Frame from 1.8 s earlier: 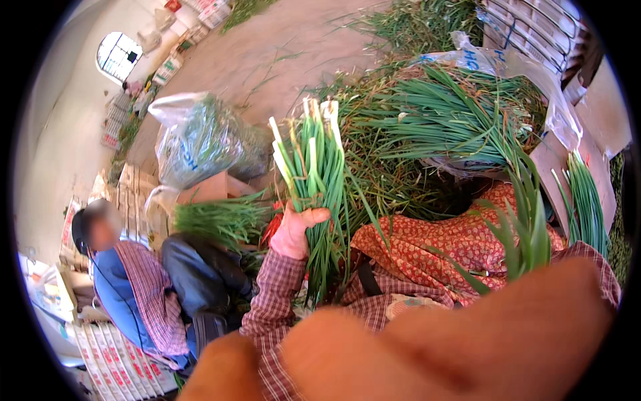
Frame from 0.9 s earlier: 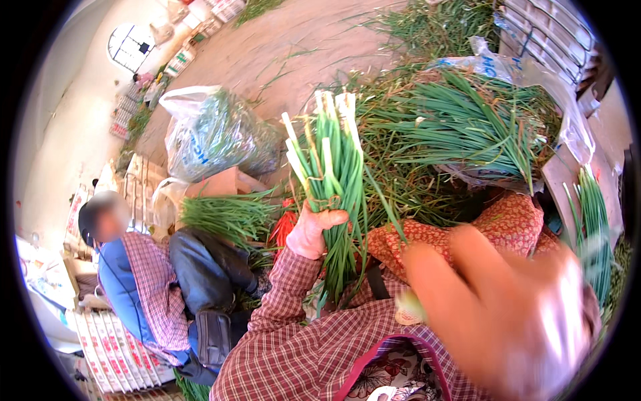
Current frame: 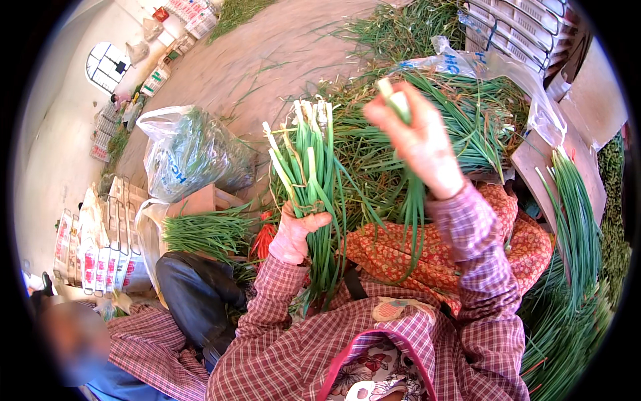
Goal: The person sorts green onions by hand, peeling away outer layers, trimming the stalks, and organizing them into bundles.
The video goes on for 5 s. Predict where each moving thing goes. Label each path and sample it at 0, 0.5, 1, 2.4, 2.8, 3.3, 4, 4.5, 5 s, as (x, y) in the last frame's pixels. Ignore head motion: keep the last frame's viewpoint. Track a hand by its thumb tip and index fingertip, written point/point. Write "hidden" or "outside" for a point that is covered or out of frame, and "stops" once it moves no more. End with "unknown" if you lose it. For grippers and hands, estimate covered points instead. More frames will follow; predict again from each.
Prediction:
bunch of unpeeled green onions: (312, 190) (317, 185) (330, 171) (316, 163) (336, 158) (347, 153) (337, 148) (313, 148) (307, 148)
bunch of peeled green onions: (411, 160) (415, 152) (416, 154) (463, 126) (422, 141) (417, 156) (434, 145) (422, 149) (477, 99)
left hand: (329, 215)/(326, 191) (326, 208)/(329, 188) (345, 188)/(341, 170) (323, 169)/(324, 160) (351, 171)/(343, 158) (351, 161)/(355, 146) (341, 138)/(345, 138) (317, 143)/(315, 132) (315, 145)/(314, 135)
right hand: (379, 103)/(391, 100) (399, 91)/(396, 95) (379, 120)/(386, 117) (491, 61)/(482, 64) (376, 92)/(398, 81) (371, 113)/(375, 110) (405, 98)/(413, 94) (370, 102)/(383, 102) (503, 27)/(488, 28)

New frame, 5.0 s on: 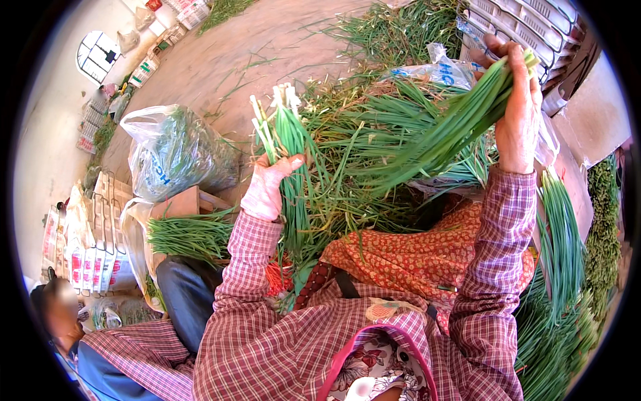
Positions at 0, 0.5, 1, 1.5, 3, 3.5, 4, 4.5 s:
bunch of unpeeled green onions: (288, 160) (323, 164) (302, 169) (321, 168) (321, 170) (299, 167) (309, 173) (273, 181)
bunch of peeled green onions: (466, 120) (379, 146) (417, 124) (388, 181) (381, 177) (410, 172) (377, 177) (413, 143)
left hand: (296, 158)/(296, 146) (334, 167)/(330, 151) (307, 171)/(301, 153) (323, 161)/(329, 142) (334, 156)/(327, 133) (302, 149)/(306, 141) (315, 162)/(322, 146) (276, 164)/(279, 155)
right hand: (502, 49)/(486, 46) (339, 127)/(347, 116) (382, 106)/(394, 95) (344, 135)/(347, 134) (335, 137)/(342, 134) (360, 134)/(363, 127) (339, 152)/(345, 153) (383, 123)/(400, 122)

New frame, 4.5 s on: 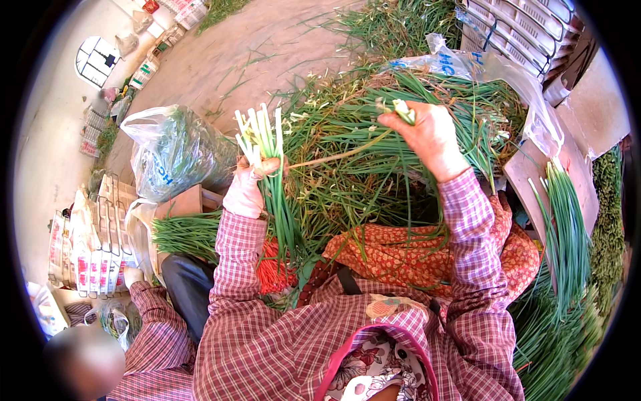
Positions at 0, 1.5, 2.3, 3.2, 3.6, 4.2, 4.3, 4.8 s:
bunch of unpeeled green onions: (272, 178) (310, 169) (309, 175) (285, 159) (290, 169) (315, 169) (312, 168) (304, 172)
bunch of peeled green onions: (413, 135) (360, 177) (367, 182) (367, 189) (396, 159) (361, 176) (369, 176) (402, 140)
left hand: (274, 162)/(278, 152) (320, 157)/(317, 140) (313, 155)/(315, 148) (297, 146)/(293, 140) (284, 142)/(294, 124) (318, 151)/(325, 133) (316, 149)/(325, 134) (309, 145)/(314, 134)
right hand: (381, 117)/(398, 115) (324, 142)/(336, 137) (330, 147)/(341, 142) (341, 161)/(352, 153) (386, 121)/(380, 117) (332, 137)/(342, 127) (342, 132)/(348, 124) (386, 94)/(384, 86)

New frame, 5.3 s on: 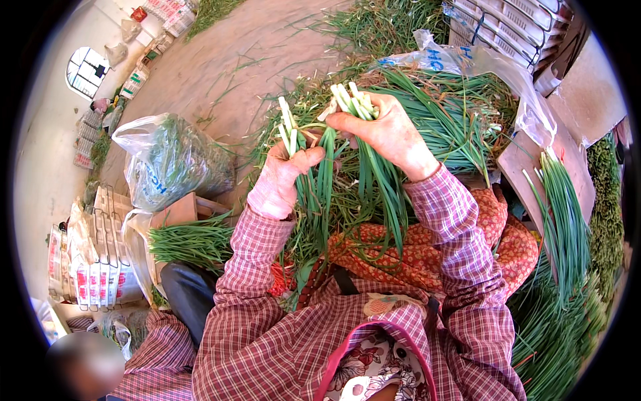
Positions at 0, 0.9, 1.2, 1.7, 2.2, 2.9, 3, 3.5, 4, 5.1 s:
bunch of unpeeled green onions: (309, 170) (286, 173) (297, 173) (282, 179) (284, 179) (286, 176) (292, 176) (314, 145) (308, 165) (331, 141)
bunch of peeled green onions: (375, 160) (391, 146) (355, 149) (385, 157) (407, 132) (393, 155) (386, 155) (363, 174) (390, 156) (397, 161)
left hand: (318, 151)/(322, 139) (296, 155)/(288, 147) (311, 156)/(305, 145) (289, 164)/(282, 152) (286, 156)/(304, 134) (295, 144)/(299, 123) (306, 144)/(307, 122) (342, 143)/(328, 115) (311, 132)/(310, 122) (355, 130)/(352, 127)
right hand: (331, 121)/(333, 117) (350, 113)/(364, 109) (325, 140)/(336, 127) (349, 110)/(364, 101) (398, 76)/(392, 70) (364, 113)/(363, 84) (363, 113)/(356, 86) (316, 139)/(335, 130) (372, 104)/(369, 102) (378, 109)/(376, 103)

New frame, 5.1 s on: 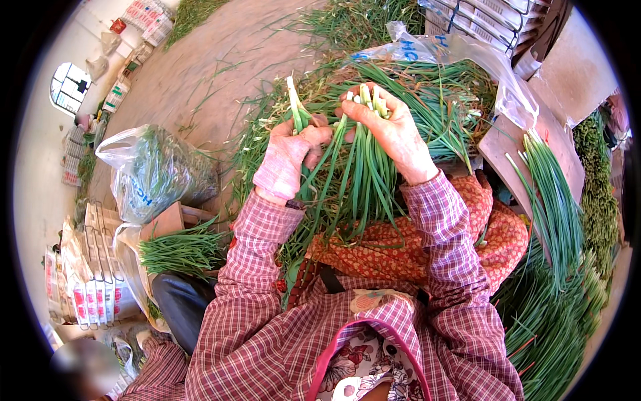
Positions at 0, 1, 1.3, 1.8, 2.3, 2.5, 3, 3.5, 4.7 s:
bunch of unpeeled green onions: (303, 140) (299, 143) (301, 148) (286, 163) (175, 152) (282, 193) (331, 206) (288, 198) (250, 193)
bunch of peeled green onions: (371, 155) (345, 176) (350, 175) (360, 168) (380, 173) (394, 178) (402, 185) (354, 192) (350, 189)
left hand: (326, 128)/(324, 124) (293, 117)/(300, 113) (313, 127)/(325, 126) (279, 117)/(280, 112) (183, 126)/(177, 121) (299, 203)/(295, 187) (342, 211)/(328, 201) (308, 192)/(306, 180) (256, 183)/(261, 177)
right hand: (347, 105)/(346, 98) (300, 141)/(317, 136) (305, 140)/(316, 136) (324, 127)/(329, 127) (357, 122)/(360, 108) (383, 126)/(385, 116) (402, 133)/(403, 123) (324, 154)/(328, 143) (309, 169)/(308, 167)

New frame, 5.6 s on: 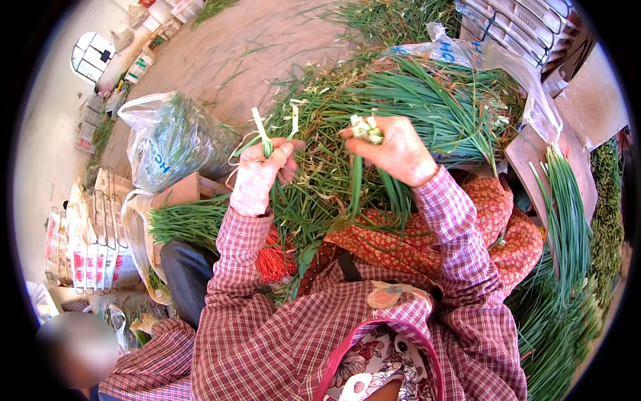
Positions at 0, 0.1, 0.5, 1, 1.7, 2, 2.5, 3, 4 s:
bunch of unpeeled green onions: (274, 155) (282, 153) (323, 153) (327, 165) (327, 166) (317, 172) (294, 160) hidden hidden
bunch of peeled green onions: (383, 168) (384, 164) (366, 171) (376, 176) (375, 183) (378, 182) (394, 167) (367, 175) (428, 136)
left hand: (290, 147)/(299, 147) (296, 147)/(303, 146) (336, 162)/(338, 157) (326, 159)/(332, 145) (327, 138)/(327, 132) (320, 144)/(323, 142) (284, 130)/(286, 128) (325, 133)/(320, 127) (325, 250)/(326, 234)
right hand: (351, 141)/(349, 132) (358, 131)/(359, 128) (325, 146)/(338, 138) (335, 153)/(342, 149) (334, 160)/(339, 165) (341, 160)/(342, 163) (358, 126)/(373, 108) (338, 138)/(346, 130) (479, 68)/(473, 32)

